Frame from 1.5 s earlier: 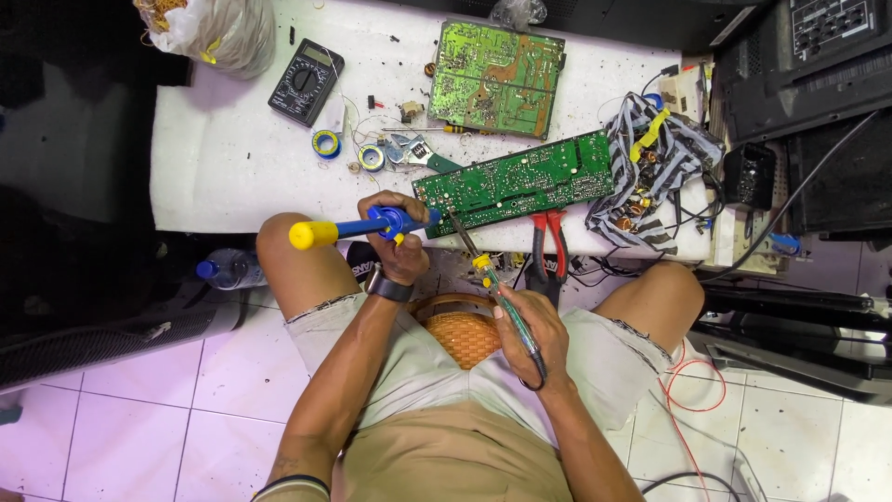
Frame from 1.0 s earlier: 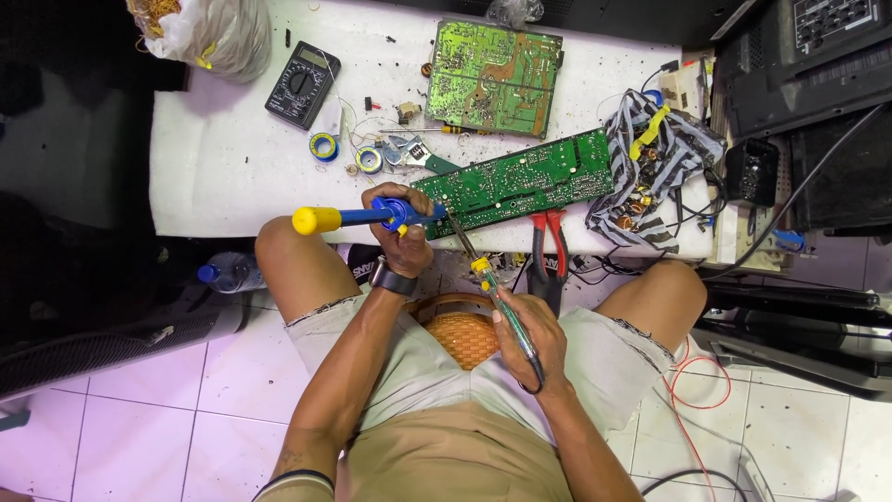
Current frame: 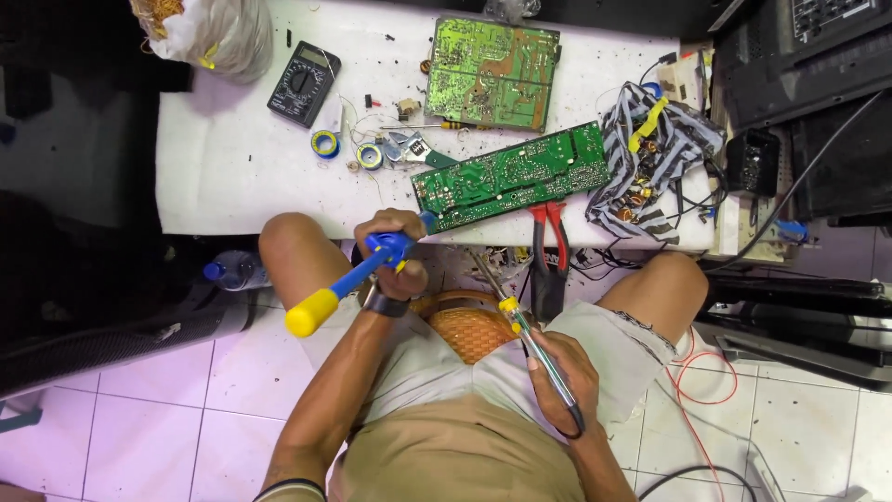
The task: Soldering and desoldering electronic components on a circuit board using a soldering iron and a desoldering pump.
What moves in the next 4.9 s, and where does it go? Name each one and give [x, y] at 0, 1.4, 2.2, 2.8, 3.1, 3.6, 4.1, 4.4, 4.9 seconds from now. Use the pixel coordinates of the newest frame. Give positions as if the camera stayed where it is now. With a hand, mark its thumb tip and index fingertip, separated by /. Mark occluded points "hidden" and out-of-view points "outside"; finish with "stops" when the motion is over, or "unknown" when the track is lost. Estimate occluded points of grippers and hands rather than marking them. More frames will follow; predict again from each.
blue and yellow desoldering pump: [382, 254] [448, 393] [476, 386] [403, 201] [362, 175] [367, 202] [374, 214] stops
soldering iron with yellow collar: [523, 329] [534, 357] [492, 321] [559, 286] [499, 282] [487, 283] stops
left hand: [413, 270]/[394, 230] [461, 390]/[450, 375] [507, 378]/[498, 387] [424, 221]/[415, 211] [394, 163]/[390, 162] [389, 189]/[386, 184] [399, 204]/[393, 196] stops
right hand: [533, 360]/[535, 333] [581, 400]/[556, 358] [523, 369]/[512, 324] [568, 325]/[577, 297] [508, 312]/[507, 285] [490, 315]/[489, 292] stops

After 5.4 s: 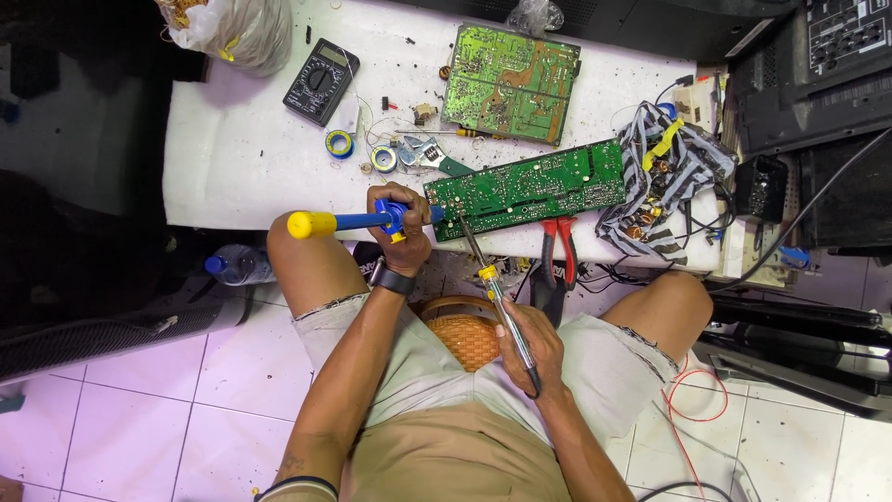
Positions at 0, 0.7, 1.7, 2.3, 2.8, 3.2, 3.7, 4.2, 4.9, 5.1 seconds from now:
blue and yellow desoldering pump: [385, 218] [388, 219] [408, 198] [442, 242] [376, 255] [476, 339] [483, 381] [509, 387] [526, 354] [482, 270]
soldering iron with yellow collar: [498, 296] [500, 292] [505, 291] [515, 308] [527, 323] [576, 305] [587, 357] [567, 355] [737, 333] [701, 315]
left hand: [410, 212]/[404, 201] [413, 212]/[406, 201] [435, 212]/[416, 180] [474, 256]/[453, 221] [402, 276]/[384, 234] [506, 348]/[490, 318] [483, 358]/[484, 357] [561, 392]/[552, 401] [537, 330]/[536, 340] [505, 287]/[498, 260]
right hand: [501, 328]/[501, 303] [507, 322]/[508, 298] [511, 321]/[511, 296] [523, 342]/[527, 315] [534, 357]/[540, 330] [584, 354]/[576, 324] [643, 432]/[605, 396] [597, 426]/[590, 399] [755, 429]/[756, 392] [699, 389]/[720, 347]

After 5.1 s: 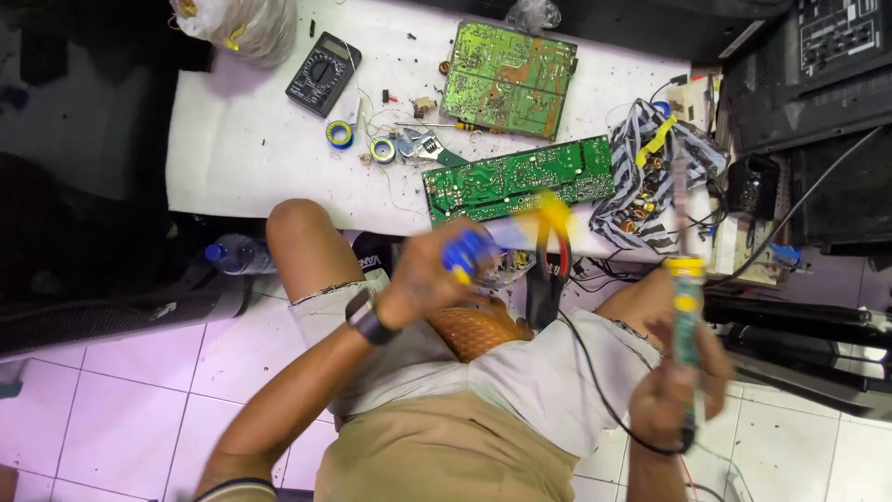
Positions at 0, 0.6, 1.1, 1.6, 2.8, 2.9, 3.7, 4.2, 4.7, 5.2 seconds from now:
blue and yellow desoldering pump: [474, 251] [418, 197] [408, 193] [409, 193] [385, 198] [383, 197] [406, 191] stops
soldering iron with yellow collar: [686, 300] [501, 279] [491, 274] stops
left hand: [496, 269]/[489, 242] [447, 214]/[418, 195] [436, 206]/[411, 188] [437, 205]/[411, 187] [400, 210]/[395, 209] [396, 209]/[394, 208] [430, 194]/[421, 185] [429, 197]/[420, 187] [430, 197]/[424, 187] [424, 192]/[418, 182]
right hand: [683, 371]/[704, 331] [507, 309]/[508, 284] [496, 303]/[500, 277] stops

